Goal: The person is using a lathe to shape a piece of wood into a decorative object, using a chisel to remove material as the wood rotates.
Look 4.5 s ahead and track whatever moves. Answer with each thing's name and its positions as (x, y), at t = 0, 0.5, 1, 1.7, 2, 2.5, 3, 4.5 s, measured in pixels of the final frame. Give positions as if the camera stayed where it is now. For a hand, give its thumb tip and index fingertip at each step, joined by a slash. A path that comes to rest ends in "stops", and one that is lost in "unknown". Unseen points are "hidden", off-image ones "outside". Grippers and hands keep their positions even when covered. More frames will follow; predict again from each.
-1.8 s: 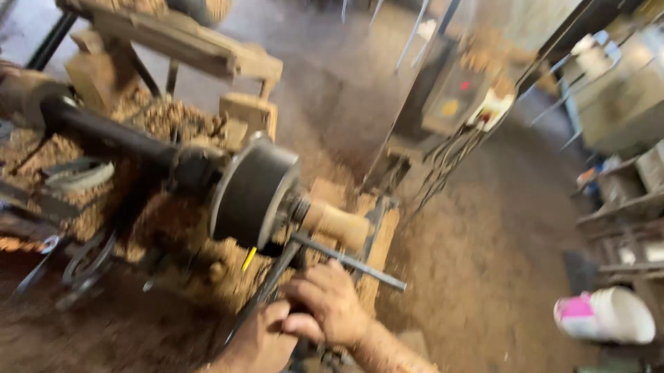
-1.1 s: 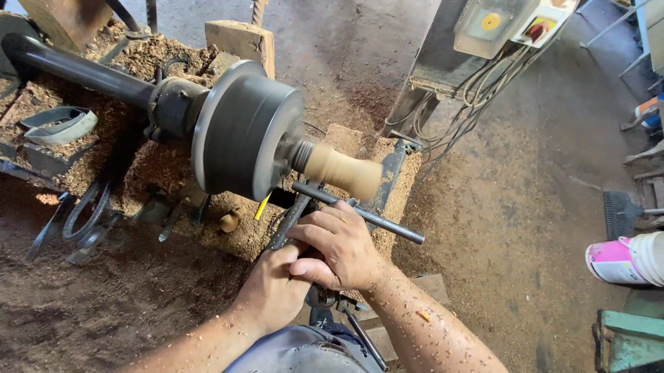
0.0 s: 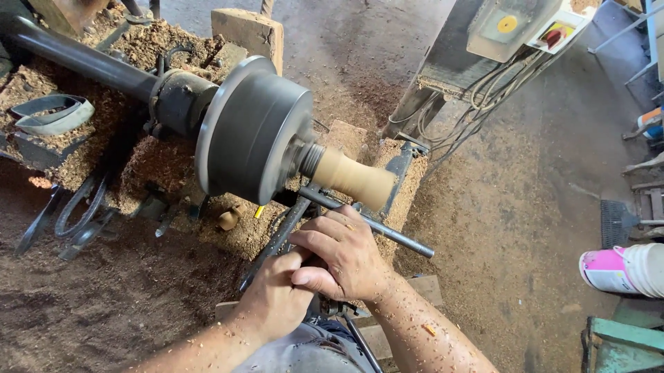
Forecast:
wood-turning chisel: (310, 258) (314, 264) (317, 261) (310, 256) (321, 263) (321, 262) (312, 259) (325, 265)
left hand: (313, 274)/(314, 270) (314, 275)/(317, 277) (318, 276)/(319, 279) (313, 272)/(314, 270) (320, 277)/(313, 284) (327, 275)/(326, 275) (316, 272)/(321, 269) (328, 279)/(325, 279)
right hand: (298, 282)/(289, 243) (301, 293)/(294, 244) (305, 290)/(298, 244) (294, 285)/(289, 240) (305, 294)/(301, 242) (307, 291)/(299, 242) (296, 287)/(290, 241) (314, 293)/(300, 243)

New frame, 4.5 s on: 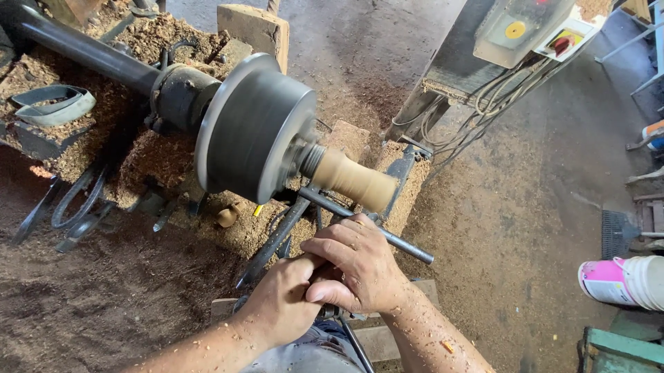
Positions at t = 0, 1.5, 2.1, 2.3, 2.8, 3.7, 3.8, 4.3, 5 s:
wood-turning chisel: (325, 270) (320, 271) (325, 272) (324, 270) (317, 266) (319, 266) (318, 266) (315, 265) (308, 265)
left hand: (327, 284)/(324, 284) (315, 285)/(319, 276) (323, 287)/(329, 284) (315, 285)/(330, 277) (318, 278)/(321, 282) (325, 271)/(327, 273) (325, 271)/(327, 271) (323, 270)/(323, 270) (321, 268)/(321, 266)
right hand: (313, 301)/(301, 247) (302, 300)/(290, 251) (311, 299)/(300, 254) (308, 301)/(297, 252) (298, 295)/(291, 247) (295, 295)/(291, 241) (293, 295)/(289, 241) (288, 294)/(283, 243) (278, 295)/(277, 241)

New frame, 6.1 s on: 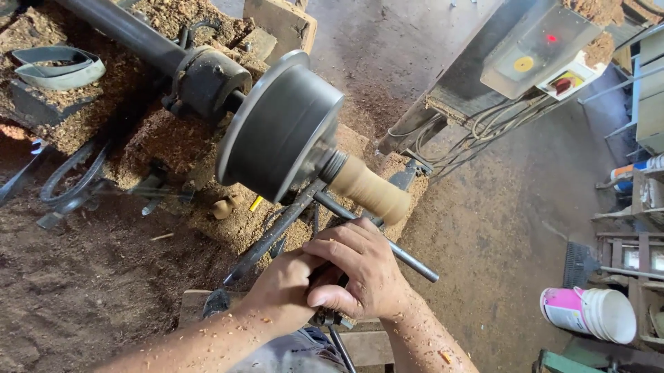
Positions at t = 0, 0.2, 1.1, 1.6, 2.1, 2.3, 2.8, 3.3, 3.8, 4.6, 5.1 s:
left hand: (336, 277)/(330, 272) (336, 276)/(328, 270) (323, 274)/(325, 272) (333, 278)/(326, 280) (339, 276)/(329, 278) (338, 275)/(328, 277) (333, 274)/(324, 274) (329, 273)/(322, 272) (327, 270)/(320, 265) (338, 282)/(331, 277) (342, 286)/(334, 280)
right hand: (313, 303)/(302, 249) (313, 304)/(300, 247) (299, 300)/(292, 244) (316, 312)/(307, 251) (319, 308)/(308, 248) (318, 305)/(306, 248) (313, 304)/(301, 245) (306, 301)/(294, 244) (300, 301)/(290, 243) (325, 311)/(315, 253) (332, 313)/(320, 254)

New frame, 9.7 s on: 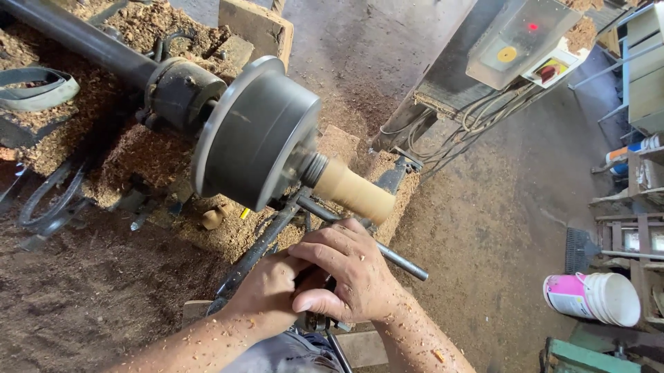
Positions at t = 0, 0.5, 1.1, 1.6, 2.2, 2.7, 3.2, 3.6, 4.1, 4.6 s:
wood-turning chisel: (311, 277) (305, 274) (298, 272) (295, 273) (309, 276) (318, 281) (323, 282) (324, 282) (316, 279) (307, 277)
left hand: (324, 279)/(320, 269) (320, 274)/(314, 266) (311, 272)/(303, 265) (309, 276)/(302, 269) (317, 279)/(312, 277) (326, 281)/(317, 277) (329, 283)/(322, 279) (329, 285)/(322, 278) (323, 279)/(316, 279) (313, 280)/(311, 278)
right hand: (299, 309)/(290, 250) (288, 306)/(280, 247) (278, 303)/(271, 247) (275, 303)/(269, 246) (299, 306)/(287, 251) (309, 314)/(298, 255) (315, 314)/(303, 255) (317, 314)/(305, 255) (308, 311)/(296, 254) (295, 309)/(284, 251)

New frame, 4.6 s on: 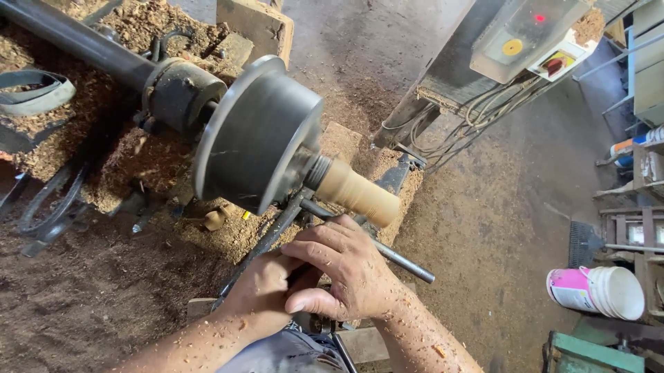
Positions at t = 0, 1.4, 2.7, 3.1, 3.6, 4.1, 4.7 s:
wood-turning chisel: (305, 276) (300, 277) (320, 277) (319, 278) (309, 278) (297, 273) (307, 276)
left hand: (313, 278)/(310, 276) (315, 278)/(310, 270) (330, 279)/(318, 273) (332, 279)/(324, 273) (317, 279)/(310, 276) (310, 277)/(307, 267) (318, 279)/(314, 270)
right hand: (292, 310)/(280, 250) (287, 310)/(279, 250) (311, 313)/(302, 248) (311, 313)/(302, 250) (298, 310)/(288, 251) (285, 307)/(276, 247) (301, 310)/(291, 251)

